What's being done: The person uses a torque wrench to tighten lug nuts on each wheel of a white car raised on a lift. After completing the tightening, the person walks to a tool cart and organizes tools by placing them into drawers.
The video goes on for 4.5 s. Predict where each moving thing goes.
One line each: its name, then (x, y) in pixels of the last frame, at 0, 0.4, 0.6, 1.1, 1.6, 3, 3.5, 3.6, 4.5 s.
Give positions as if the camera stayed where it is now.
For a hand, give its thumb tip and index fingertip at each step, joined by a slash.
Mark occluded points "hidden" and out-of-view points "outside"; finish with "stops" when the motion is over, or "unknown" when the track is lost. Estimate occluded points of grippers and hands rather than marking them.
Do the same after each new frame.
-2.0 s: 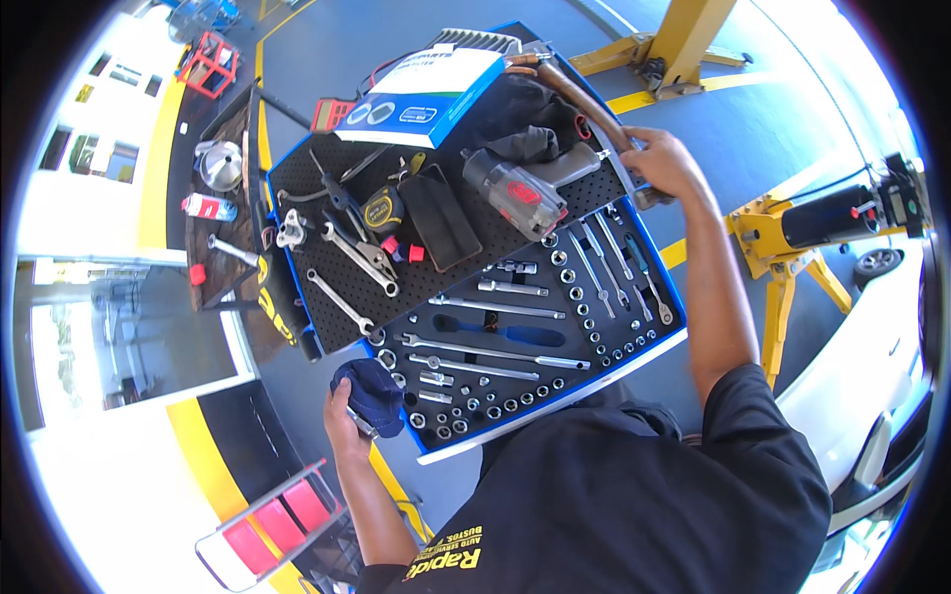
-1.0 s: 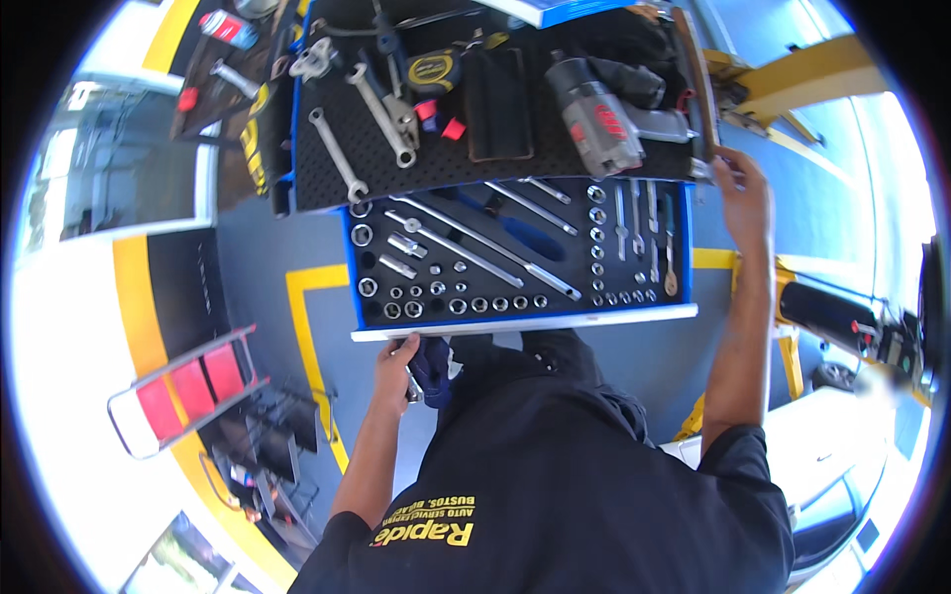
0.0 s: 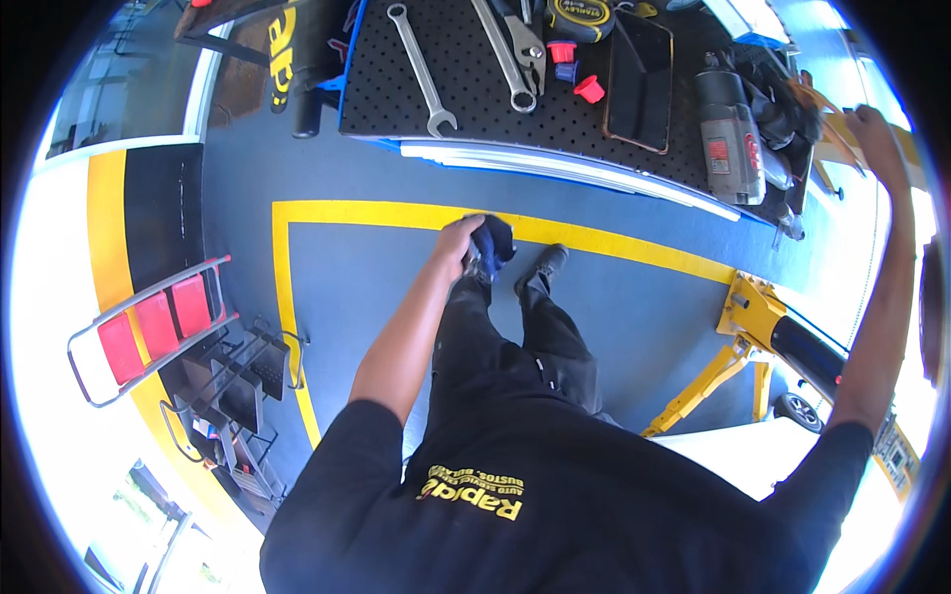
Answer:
navy and grey cloth rag: (492, 242) (532, 187) (530, 199) (505, 275) (498, 302) (561, 305) (610, 167) (564, 133) (470, 42)
bunch of chrome sockets: (473, 260) (512, 199) (513, 214) hidden hidden (537, 316) (420, 257) (375, 237) (409, 92)
deep blue drawer with plastic bags: hidden hidden (544, 187) (539, 217) (539, 229) hidden hidden hidden hidden
small wooden-handled brush: hidden hidden hidden (623, 262) (569, 233) hidden hidden hidden hidden
left hand: (483, 216)/(490, 216) (511, 164)/(525, 168) (510, 182)/(524, 184) (496, 249)/(498, 257) (489, 274)/(489, 279) (565, 271)/(566, 272) (442, 213)/(450, 203) (407, 200)/(418, 189) (447, 77)/(473, 45)
right hand: (843, 112)/(846, 115) (879, 364)/(876, 366) (835, 436)/(834, 439) (634, 278)/(640, 278) (559, 253)/(567, 250) (551, 313)/(559, 267) (599, 179)/(624, 128) (551, 145)/(584, 94) (548, 3)/(555, 9)

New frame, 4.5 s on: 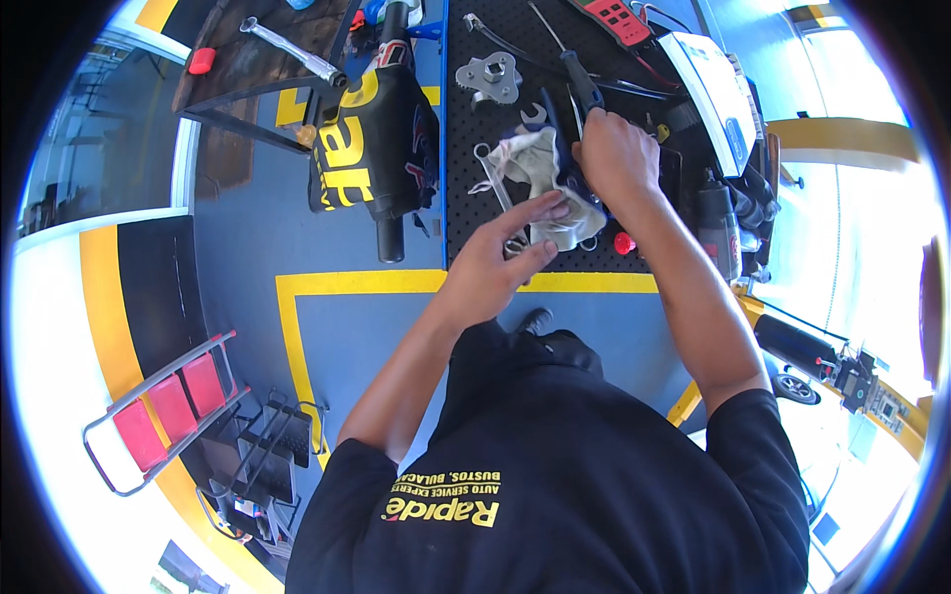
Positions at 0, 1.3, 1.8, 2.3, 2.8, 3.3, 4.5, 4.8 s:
bunch of chrome sockets: (514, 247) (505, 295) (476, 408) (468, 374) (460, 336) (452, 296) hidden hidden
blue drawer of pliers and screwdrivers: hidden (562, 244) (557, 305) (560, 314) stops
steel screwdriver bit: hidden hidden (589, 331) (530, 273) (502, 251) (511, 255) hidden hidden
left hand: (552, 243)/(557, 200) (492, 265)/(496, 265) (496, 380)/(495, 386) (484, 275)/(477, 249) (481, 266)/(463, 250) (488, 267)/(475, 261) (474, 255)/(458, 242) (480, 257)/(468, 244)
right hand: (594, 137)/(596, 139) (716, 355)/(704, 347) (594, 344)/(590, 335) (539, 281)/(539, 273) (511, 250)/(512, 241) (529, 251)/(525, 244) (527, 274)/(532, 253) (521, 297)/(521, 267)

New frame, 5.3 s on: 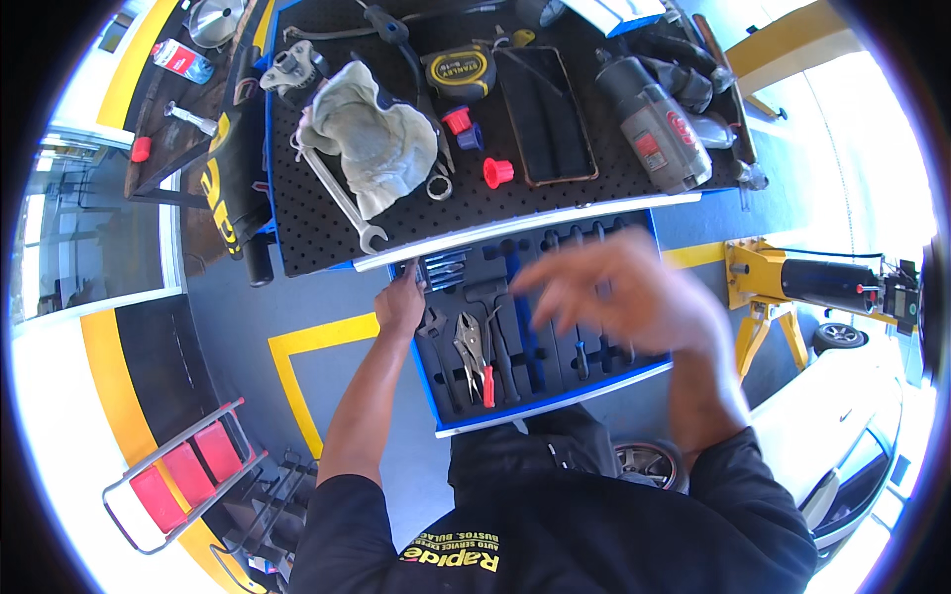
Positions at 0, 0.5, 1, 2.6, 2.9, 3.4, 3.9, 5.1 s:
wooden-handled ball-peen hammer: (739, 119) (739, 119) hidden (736, 110) (821, 209) (543, 341) (521, 312) hidden
blue drawer of pliers and screwdrivers: (532, 319) (532, 319) (532, 319) (532, 319) (532, 319) (532, 319) (532, 319) (515, 243)
black and blue screwdriver: (382, 22) (382, 22) (693, 291) (602, 337) (602, 337) (602, 337) (602, 337) hidden
left hand: (420, 284)/(414, 257) (423, 289)/(418, 256) (418, 290)/(411, 256) (414, 292)/(407, 258) (417, 287)/(411, 255) (419, 286)/(411, 253) (416, 295)/(407, 267) (493, 379)/(492, 370)
right hand: (567, 291)/(537, 274) (444, 24)/(456, 19) (680, 342)/(668, 309) (739, 131)/(746, 128) (822, 214)/(812, 203) (535, 303)/(534, 298) (521, 302)/(535, 278) (543, 244)/(537, 238)

